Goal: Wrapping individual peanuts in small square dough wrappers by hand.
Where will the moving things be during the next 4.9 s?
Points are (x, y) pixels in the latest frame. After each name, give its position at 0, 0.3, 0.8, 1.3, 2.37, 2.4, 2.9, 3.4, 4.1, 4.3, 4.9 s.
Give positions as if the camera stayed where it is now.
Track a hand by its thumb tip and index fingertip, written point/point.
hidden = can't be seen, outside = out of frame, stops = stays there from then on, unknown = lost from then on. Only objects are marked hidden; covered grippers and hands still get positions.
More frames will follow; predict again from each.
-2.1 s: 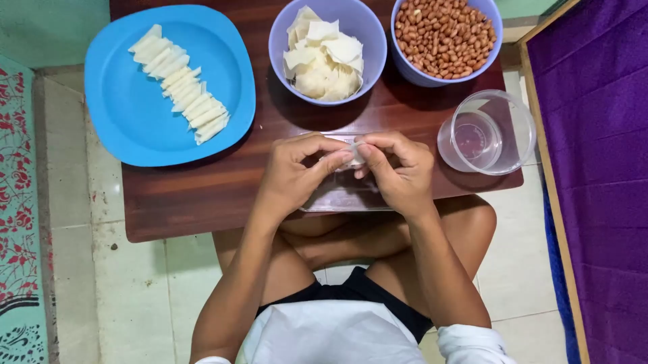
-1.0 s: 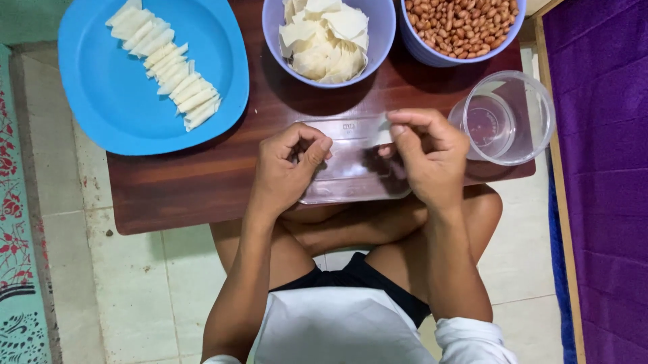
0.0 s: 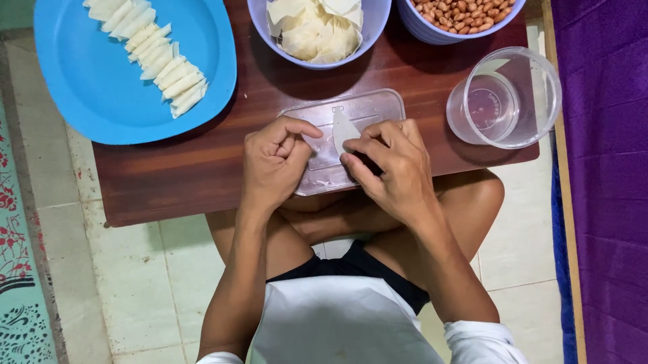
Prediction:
left hand: (306, 146)/(319, 137) (311, 138)/(327, 136) (273, 114)/(286, 88) (238, 142)/(240, 119) (246, 142)/(263, 115) (247, 142)/(267, 119) (256, 150)/(276, 139) (261, 148)/(281, 129) (268, 137)/(276, 118) stops
right hand: (346, 154)/(345, 146) (352, 146)/(348, 139) (366, 137)/(360, 150) (375, 135)/(373, 163) (377, 140)/(355, 153) (378, 141)/(357, 159) (420, 123)/(382, 124) (414, 132)/(381, 161) (390, 127)/(371, 156) (392, 133)/(366, 147) (396, 123)/(408, 81)

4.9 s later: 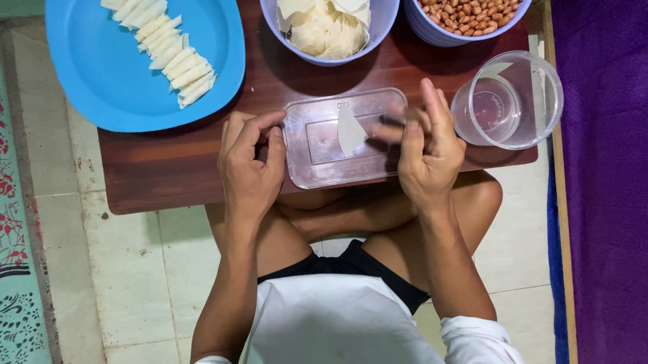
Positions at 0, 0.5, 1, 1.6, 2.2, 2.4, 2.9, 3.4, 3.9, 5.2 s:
left hand: (275, 130)/(287, 115) (285, 127)/(297, 112) (286, 128)/(299, 114) (291, 130)/(302, 116) (273, 135)/(281, 168) (325, 107)/(342, 122) (423, 31)/(454, 5) (422, 32)/(452, 11) (424, 32)/(456, 13) (418, 38)/(447, 22)
right hand: (406, 118)/(419, 77) (416, 131)/(465, 71) (404, 141)/(399, 173) (357, 144)/(351, 143) (403, 149)/(383, 164) (422, 126)/(398, 141) (484, 14)/outside outside (484, 31)/(475, 18) (485, 35)/(485, 31)

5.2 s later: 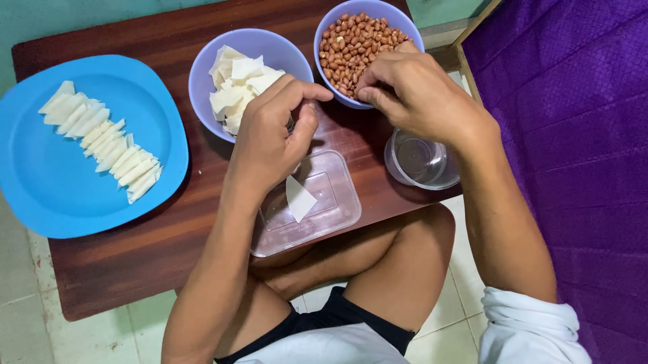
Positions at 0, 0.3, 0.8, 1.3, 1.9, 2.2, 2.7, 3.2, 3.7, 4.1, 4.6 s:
small white dough wrapper: (299, 199) (299, 199) (287, 186) stops
left hand: (309, 112)/(327, 98) (296, 137)/(314, 121) (290, 216)/(287, 206) (285, 209)/(281, 211) (283, 207)/(281, 209) (283, 208)/(281, 211) (283, 209)/(281, 212) (285, 209)/(284, 206) stops
right hand: (371, 96)/(370, 93) (362, 116)/(360, 107) (296, 200)/(293, 204) (293, 200)/(291, 202) (294, 208)/(290, 204) stops

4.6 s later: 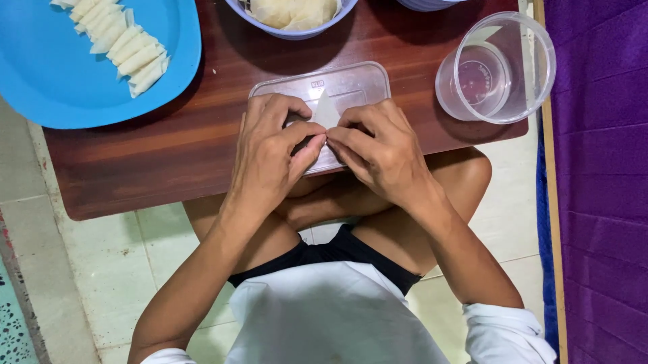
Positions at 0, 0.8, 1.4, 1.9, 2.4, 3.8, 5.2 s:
left hand: (323, 133)/(321, 134) (320, 132)/(319, 130) (322, 127)/(322, 127) (323, 125)/(319, 127) (321, 123)/(317, 125) (324, 121)/(319, 119) (323, 117)/(318, 120)
right hand: (335, 137)/(329, 137) (331, 129)/(329, 127) (334, 126)/(331, 126) (336, 125)/(329, 125) (335, 122)/(330, 122) (336, 112)/(332, 117) (333, 114)/(333, 118)

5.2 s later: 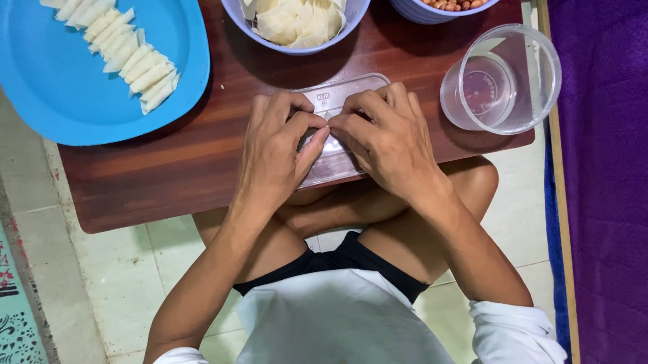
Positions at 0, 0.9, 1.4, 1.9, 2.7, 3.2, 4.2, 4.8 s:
small white dough wrapper: (328, 123) (325, 134) (315, 118) (306, 109) (308, 113) (309, 124) (378, 105) (419, 116)
left hand: (326, 126)/(321, 128) (323, 132)/(325, 111) (314, 126)/(311, 114) (310, 114)/(305, 109) (322, 122)/(303, 110) (330, 139)/(307, 113) (382, 114)/(377, 114) (418, 122)/(416, 120)
right hand: (335, 123)/(336, 126) (331, 129)/(327, 129) (328, 113)/(318, 101) (315, 114)/(313, 104) (323, 118)/(309, 106) (328, 128)/(309, 119) (458, 106)/(466, 88) (431, 130)/(431, 110)

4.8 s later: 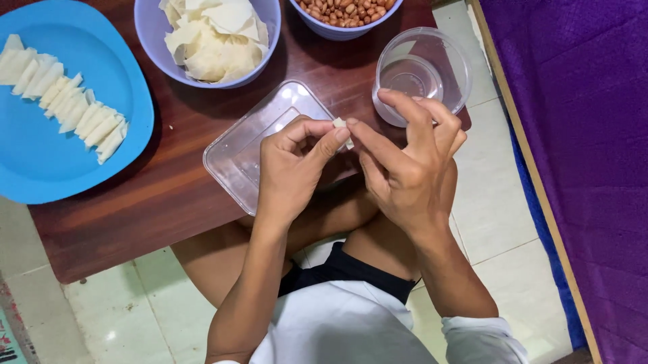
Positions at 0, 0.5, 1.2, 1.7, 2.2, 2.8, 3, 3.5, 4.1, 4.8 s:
small white dough wrapper: (342, 129) (320, 138) (304, 139) (293, 155) (280, 152) (130, 154) (117, 157) (131, 156) (120, 158) (117, 154)
left hand: (343, 135)/(343, 133) (327, 145)/(317, 139) (272, 161)/(276, 152) (249, 165)/(261, 156) (235, 172)/(245, 164) (56, 186)/(61, 171) (28, 181)/(14, 164) (76, 167)/(74, 165) (62, 170)/(55, 160) (200, 164)/(215, 150)
right hand: (358, 140)/(349, 123) (329, 149)/(316, 140) (296, 147)/(293, 141) (279, 162)/(278, 157) (264, 159)/(261, 157) (82, 167)/(82, 167) (86, 153)/(76, 151) (85, 147)/(87, 143) (75, 152)/(70, 154) (291, 146)/(288, 145)

